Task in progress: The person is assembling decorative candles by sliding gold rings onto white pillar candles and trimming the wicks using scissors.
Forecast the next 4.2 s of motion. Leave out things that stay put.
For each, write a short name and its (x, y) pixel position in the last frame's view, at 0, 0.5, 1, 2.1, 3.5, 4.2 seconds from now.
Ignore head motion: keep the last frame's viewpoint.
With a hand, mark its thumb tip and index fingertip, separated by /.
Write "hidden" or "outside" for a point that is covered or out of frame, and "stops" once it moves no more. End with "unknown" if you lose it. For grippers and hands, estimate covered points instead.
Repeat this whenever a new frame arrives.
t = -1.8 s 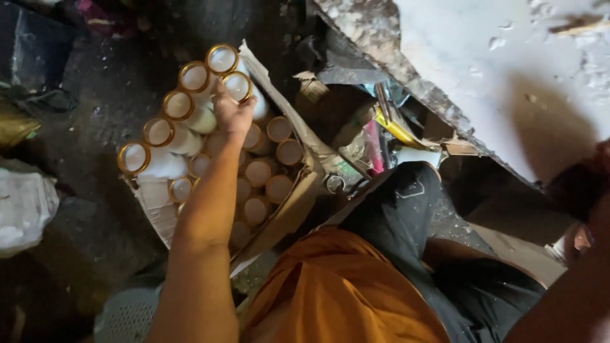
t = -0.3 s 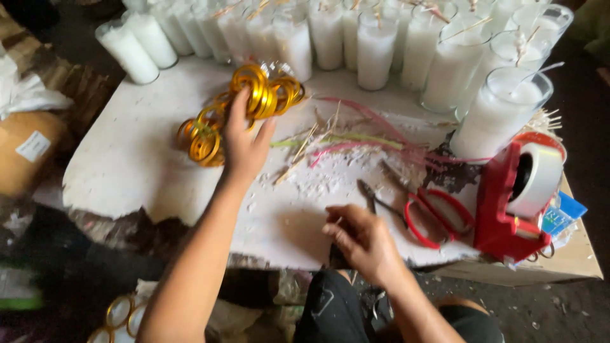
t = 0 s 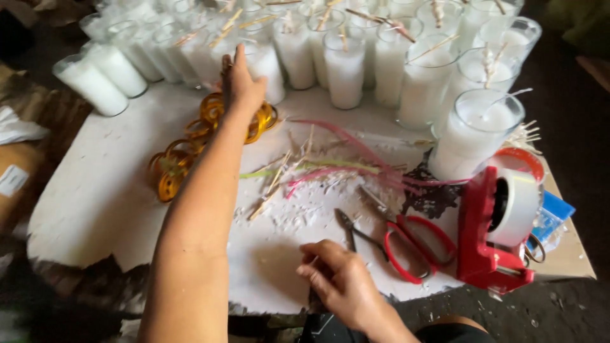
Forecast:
white glass candle: (266, 71) (267, 71) (297, 246) (323, 234) (317, 232) (312, 225)
red-handled scissors: (408, 240) (408, 240) (398, 246) (386, 264) (397, 240) (413, 237)
left hand: (262, 78)/(240, 44) (260, 73)/(241, 66) (286, 257)/(261, 247) (327, 279)/(283, 225) (319, 276)/(275, 221) (289, 258)/(258, 221)
right hand: (300, 270)/(299, 251) (301, 265)/(301, 252) (396, 257)/(405, 242) (372, 291)/(369, 243) (393, 247)/(397, 214) (353, 231)/(354, 228)

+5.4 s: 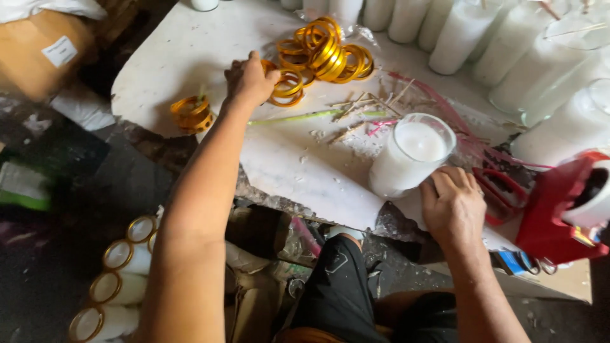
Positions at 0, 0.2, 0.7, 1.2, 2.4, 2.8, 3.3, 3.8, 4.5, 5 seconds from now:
white glass candle: (410, 155) (410, 155) (410, 155) (410, 155) (410, 155) (395, 165) (351, 201) (355, 213) (370, 208) (374, 203)
gold ring: hidden hidden (275, 111) (343, 222) (388, 246) (460, 243) (470, 193) (393, 220) (447, 183) (462, 181)
gold ring: hidden hidden (272, 110) (332, 214) (283, 175) stops
small bunch of loose gold rings: (284, 86) (286, 97) (289, 117) (277, 114) stops
left hand: (276, 72)/(260, 64) (278, 92)/(279, 76) (277, 102)/(280, 97) (336, 203)/(336, 193) (385, 190)/(372, 118) (410, 177)/(390, 107) (343, 214)/(318, 198) (364, 248)/(324, 200) (360, 244)/(346, 223) (361, 245)/(333, 196)
right hand: (420, 182)/(428, 178) (419, 180)/(428, 175) (420, 185)/(429, 176) (346, 242)/(340, 235) (382, 273)/(382, 263) (441, 270)/(444, 262) (451, 213)/(450, 222) (389, 250)/(378, 241) (418, 207)/(415, 213) (441, 197)/(442, 203)

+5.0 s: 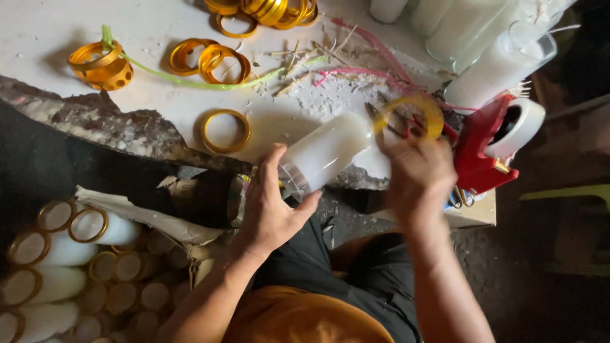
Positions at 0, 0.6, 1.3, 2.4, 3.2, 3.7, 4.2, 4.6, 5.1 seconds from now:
white glass candle: (326, 152) (334, 159) (327, 162) (318, 166) (296, 149) (289, 169) (291, 167) (284, 174) (297, 177)
gold ring: (408, 120) (418, 112) (393, 132) (406, 122) (396, 133) (324, 151) (383, 111) (320, 156) (378, 114)
left hand: (316, 194)/(284, 146) (321, 193)/(304, 166) (319, 196)/(293, 156) (378, 157)/(356, 97) (302, 183)/(248, 133) (291, 205)/(264, 172) (282, 202)/(263, 176) (284, 204)/(265, 180) (305, 218)/(264, 183)
right hand: (389, 138)/(390, 144) (402, 137)/(394, 130) (376, 163)/(372, 160) (396, 142)/(389, 131) (376, 157)/(372, 146) (317, 183)/(310, 171) (384, 144)/(380, 151) (318, 188)/(305, 176) (376, 146)/(374, 146)

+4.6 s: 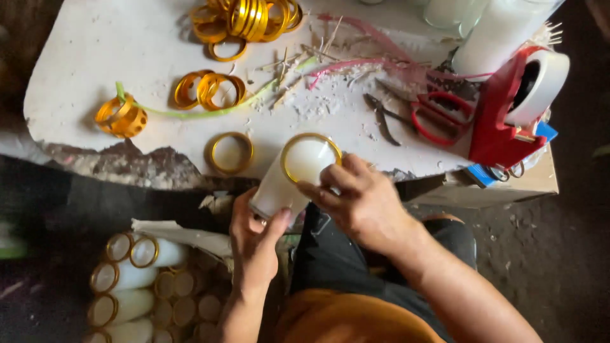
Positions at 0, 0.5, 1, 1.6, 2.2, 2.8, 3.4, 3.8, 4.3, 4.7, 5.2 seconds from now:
white glass candle: (288, 181) (300, 182) (303, 185) (292, 205) (292, 202) (270, 213) (274, 192) (349, 118) stops
gold ring: (312, 159) (363, 105) (363, 112) (300, 184) (318, 145) (350, 124) (288, 70) (399, 47) (354, 88) (357, 90) (355, 93)
left hand: (285, 212)/(268, 191) (306, 223)/(267, 194) (300, 223)/(274, 193) (252, 206)/(295, 195) (249, 208)/(297, 204) (245, 236)/(291, 199) (315, 228)/(296, 177) (364, 162)/(331, 94) (373, 130)/(333, 54) (365, 135)/(343, 64) (356, 130)/(345, 60)
right hand: (316, 191)/(300, 181) (367, 139)/(366, 138) (361, 173)/(365, 151) (314, 210)/(322, 221) (327, 177)/(319, 183) (362, 146)/(358, 121) (296, 85)/(290, 84) (415, 77)/(409, 71) (365, 111)/(363, 109) (373, 112)/(384, 71) (370, 119)/(388, 76)

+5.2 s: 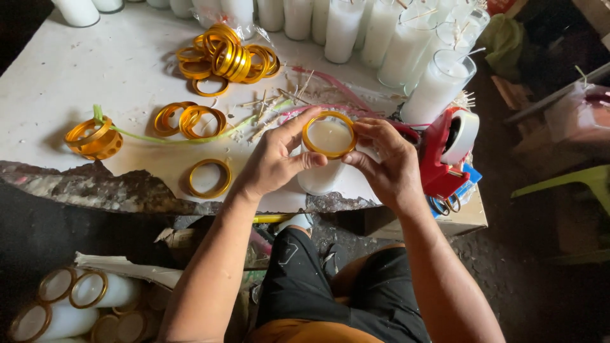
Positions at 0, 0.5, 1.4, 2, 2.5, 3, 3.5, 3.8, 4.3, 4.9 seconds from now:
white glass candle: (324, 154) (331, 156) (331, 156) (331, 156) (331, 156) (331, 156) (331, 156) (331, 156) (338, 151) (346, 145)
gold ring: (329, 134) (336, 139) (336, 139) (336, 139) (336, 139) (336, 139) (336, 139) (336, 139) (341, 135) (349, 136)
strip of clear tape: hidden hidden hidden hidden (438, 258) (441, 242) (354, 178) (359, 167) (380, 176) (393, 150)
left hand: (329, 163)/(321, 108) (319, 180)/(312, 111) (321, 169)/(299, 104) (443, 171)/(462, 192) (455, 182)/(460, 193) (428, 193)/(443, 195) (296, 162)/(300, 166) (299, 147)/(305, 139) (332, 178)/(310, 116) (370, 161)/(327, 112)
right hand: (341, 155)/(354, 123) (363, 162)/(370, 133) (397, 164)/(412, 140) (473, 170)/(503, 151) (429, 315)/(455, 313) (445, 288)/(467, 269) (415, 199)/(419, 200) (416, 185)/(421, 188) (414, 196)/(421, 184) (417, 146)/(421, 148)

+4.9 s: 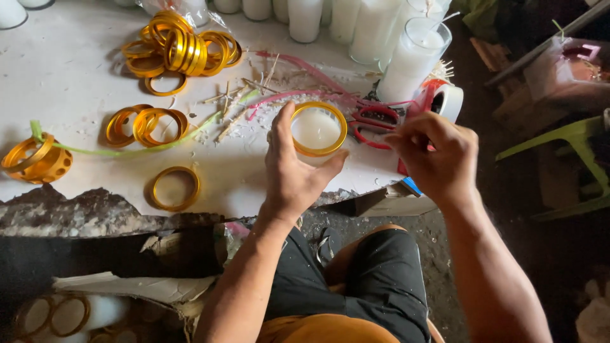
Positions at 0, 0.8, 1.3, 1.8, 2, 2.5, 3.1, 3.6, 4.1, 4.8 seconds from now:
white glass candle: (316, 138) (299, 155) (300, 157) (306, 154) (309, 146) (311, 140) (307, 145) stops
gold ring: (317, 129) (300, 145) (301, 143) (307, 135) (309, 131) stops
strip of clear tape: (367, 139) (331, 168) hidden hidden hidden hidden hidden hidden hidden hidden
strip of clear tape: hidden hidden hidden hidden hidden hidden hidden (426, 241) (421, 232) (340, 170)
left hand: (344, 153)/(290, 104) (326, 177)/(285, 111) (315, 185)/(295, 110) (285, 171)/(278, 89) (333, 169)/(293, 99) (326, 161)/(303, 95) (434, 174)/(442, 174) (438, 162)/(445, 171) (429, 165)/(434, 172) (259, 142)/(265, 126)
right hand: (393, 131)/(397, 134) (333, 178)/(337, 160) (339, 137)/(349, 129) (336, 136)/(336, 107) (347, 123)/(336, 104) (333, 151)/(340, 107) (448, 157)/(485, 139) (420, 298)/(437, 298) (419, 278)/(431, 269) (387, 183)/(392, 186)

